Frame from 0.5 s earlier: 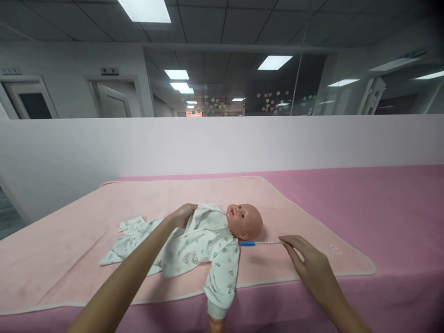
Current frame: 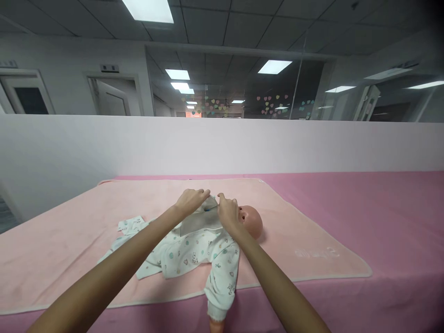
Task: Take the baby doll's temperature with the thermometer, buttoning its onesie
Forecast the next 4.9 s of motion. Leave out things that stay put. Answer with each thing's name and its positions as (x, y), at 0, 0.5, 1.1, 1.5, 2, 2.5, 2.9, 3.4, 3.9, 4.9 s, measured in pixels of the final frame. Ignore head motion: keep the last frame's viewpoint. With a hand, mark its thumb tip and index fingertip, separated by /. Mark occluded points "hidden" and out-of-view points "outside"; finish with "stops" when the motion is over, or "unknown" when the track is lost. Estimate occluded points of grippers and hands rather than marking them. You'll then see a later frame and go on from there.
left hand: (205, 199)/(205, 199) (179, 203)/(187, 203) (210, 205)/(207, 206) (207, 206)/(200, 214) (209, 213)/(202, 210) (210, 217)/(203, 203) (210, 213)/(205, 207) stops
right hand: (222, 205)/(219, 201) (221, 206)/(219, 210) (248, 204)/(244, 205) (248, 200)/(239, 210) (247, 208)/(238, 216) (246, 209)/(240, 214) (253, 206)/(245, 207) (251, 206)/(243, 211) (250, 205)/(241, 212) (254, 203)/(248, 204)

